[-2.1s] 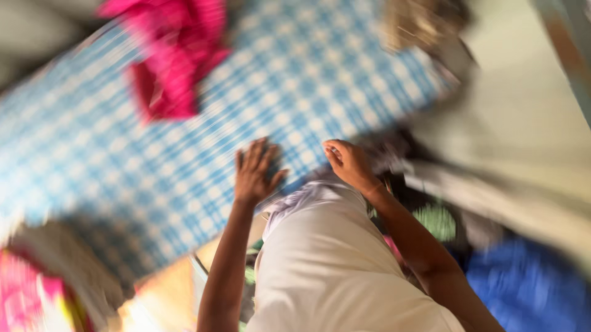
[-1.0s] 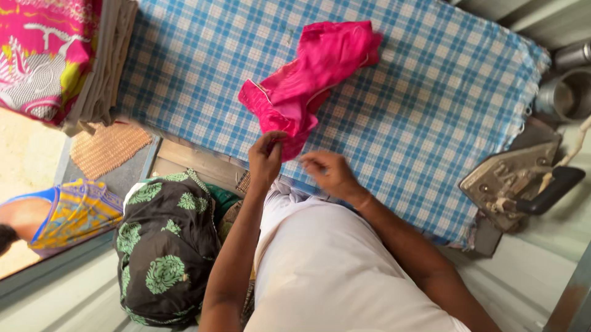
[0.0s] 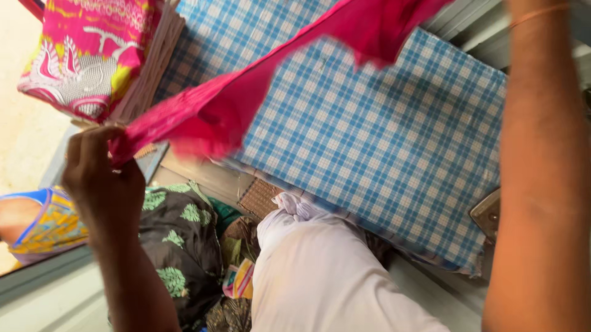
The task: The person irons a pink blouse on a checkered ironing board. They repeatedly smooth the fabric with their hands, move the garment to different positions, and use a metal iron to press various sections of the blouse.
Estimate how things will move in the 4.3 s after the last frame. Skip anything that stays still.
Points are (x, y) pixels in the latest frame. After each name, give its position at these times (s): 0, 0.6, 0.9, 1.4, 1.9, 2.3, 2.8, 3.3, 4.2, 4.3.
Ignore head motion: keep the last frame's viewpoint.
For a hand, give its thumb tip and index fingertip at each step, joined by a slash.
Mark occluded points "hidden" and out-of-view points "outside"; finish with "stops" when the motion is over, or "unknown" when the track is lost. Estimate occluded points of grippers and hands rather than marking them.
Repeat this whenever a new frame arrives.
pink blouse: (282, 53) (349, 130) (367, 122) (364, 122) stops
metal iron with black handle: (488, 214) (488, 214) (488, 214) (536, 225) (500, 215) (433, 225) (415, 146) (441, 90) (440, 81) (437, 82)
left hand: (127, 151)/(137, 142) (302, 226)/(309, 213) (354, 179)/(351, 153) (361, 188)/(358, 157) (363, 184)/(358, 155) (356, 188)/(354, 164) (343, 175)/(343, 172) (369, 41)/(376, 45) (360, 46)/(359, 45) (358, 37)/(358, 36)

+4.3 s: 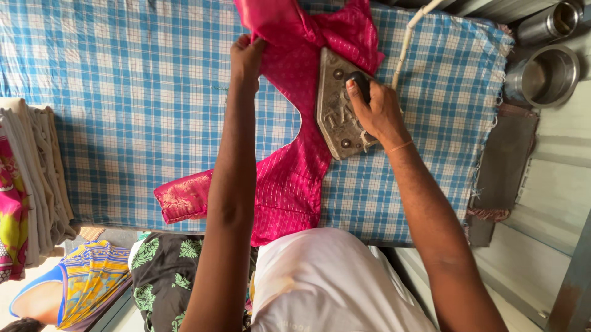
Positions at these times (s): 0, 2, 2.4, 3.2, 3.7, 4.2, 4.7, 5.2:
pink blouse: (308, 124) (276, 173) (280, 156) (273, 166) (271, 170) (262, 213) outside outside
metal iron with black handle: (347, 104) hidden (314, 168) (312, 183) (312, 192) (270, 175) (241, 162) (335, 173)
left hand: (264, 40)/(266, 37) (295, 224)/(294, 217) (256, 170)/(245, 161) (229, 161)/(235, 164) (220, 142)/(219, 144) (218, 165)/(211, 160) (248, 243)/(243, 239) (224, 213)/(210, 198)

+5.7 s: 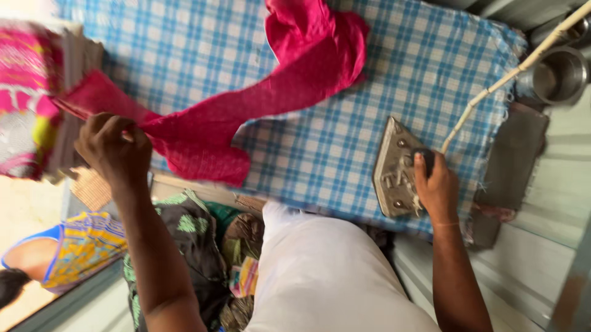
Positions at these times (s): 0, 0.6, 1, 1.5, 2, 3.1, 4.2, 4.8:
pink blouse: (245, 104) (253, 88) (222, 143) (194, 226) (201, 207) (250, 107) (256, 111) (256, 111)
metal iron with black handle: (404, 171) (409, 168) (408, 166) (408, 166) (408, 166) (408, 166) (408, 166) (417, 163)
left hand: (129, 127)/(131, 119) (313, 3)/(313, 7) (304, 141)/(310, 130) (244, 158)/(251, 148) (207, 164)/(223, 155) (265, 146)/(257, 147) (340, 131)/(334, 93) (365, 145)/(356, 115)
right hand: (417, 154)/(425, 149) (423, 148)/(443, 140) (307, 134)/(312, 130) (247, 263)/(245, 259) (320, 124)/(315, 127) (352, 124)/(355, 131) (336, 129)/(343, 106) (429, 152)/(432, 160)

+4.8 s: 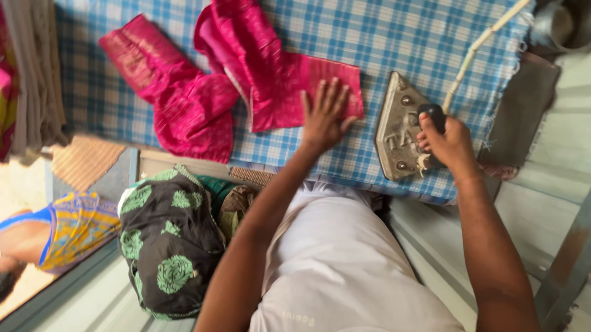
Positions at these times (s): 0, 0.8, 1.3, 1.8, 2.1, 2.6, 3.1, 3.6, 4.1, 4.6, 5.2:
pink blouse: (235, 88) (222, 90) (218, 90) (223, 80) (223, 80) (223, 80) (223, 80) (223, 80) (220, 86) (259, 95) (260, 96)
metal iron with black handle: (408, 127) (338, 130) (302, 100) (280, 95) (266, 106) (290, 91) (338, 61) (367, 69) (421, 141) (421, 141) (441, 108)
left hand: (353, 112)/(341, 80) (245, 126)/(233, 123) (245, 126)/(242, 127) (237, 132)/(233, 129) (231, 146)/(230, 142) (249, 133)/(249, 129) (297, 90)/(278, 62) (289, 96)/(277, 70) (252, 122)/(251, 114) (239, 53)/(238, 56) (344, 90)/(345, 82)
right hand: (420, 114)/(422, 122) (327, 126)/(341, 121) (289, 76)/(305, 94) (294, 66)/(291, 84) (276, 79)/(273, 91) (280, 66)/(287, 85) (357, 38)/(356, 60) (376, 44)/(377, 64) (352, 125)/(362, 107) (383, 79)/(385, 74) (442, 91)/(438, 115)

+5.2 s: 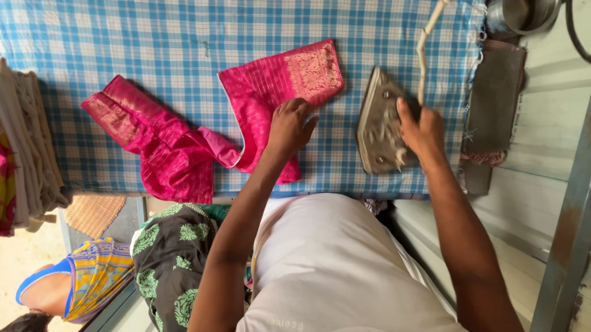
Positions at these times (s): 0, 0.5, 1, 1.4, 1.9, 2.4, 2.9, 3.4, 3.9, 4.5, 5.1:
pink blouse: (231, 138) (231, 138) (200, 150) (205, 159) (191, 148) (216, 131) (229, 293) (168, 191) (204, 124) (151, 199) (206, 146)
metal iron with black handle: (390, 124) (327, 113) (270, 103) (232, 101) (250, 94) (374, 85) (415, 100) stops
left hand: (308, 116)/(307, 109) (230, 106)/(216, 108) (220, 119)/(220, 124) (206, 149)/(208, 152) (205, 152)/(204, 150) (249, 87)/(239, 88) outside (63, 307)/(75, 297) (268, 138)/(265, 122) (74, 197)/(89, 195) (272, 98)/(266, 81)
right hand: (397, 101)/(401, 122) (320, 111)/(335, 107) (257, 97)/(277, 90) (209, 92)/(232, 84) (225, 73)/(244, 81) (382, 52)/(382, 73) (250, 161)/(240, 142) (340, 31)/(341, 19) (385, 67)/(393, 67) (303, 168)/(265, 110) (338, 86)/(346, 69)

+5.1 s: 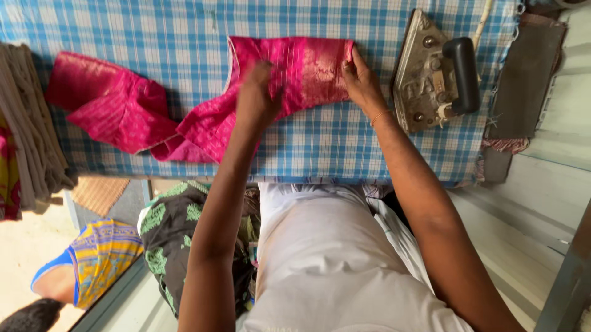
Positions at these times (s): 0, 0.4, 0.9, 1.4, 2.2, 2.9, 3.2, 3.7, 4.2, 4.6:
metal iron with black handle: (423, 81) (423, 81) (423, 81) (423, 81) (423, 81) (423, 81) (426, 79) (381, 98) (354, 69) (341, 80)
left hand: (273, 74)/(266, 56) (313, 82)/(303, 56) (313, 84)/(302, 53) (313, 81)/(301, 51) (312, 80)/(301, 50) (315, 81)/(302, 52) (343, 89)/(336, 64) (263, 46)/(256, 29) (234, 37)/(230, 44) (232, 39)/(228, 47)
right hand: (343, 62)/(353, 42) (356, 60)/(360, 52) (356, 50)/(353, 60) (354, 47)/(350, 44) (356, 43)/(355, 35) (389, 63)/(419, 30) (450, 64)/(456, 75) (381, 106)/(393, 101) (356, 49)/(366, 64) (326, 81)/(337, 76)

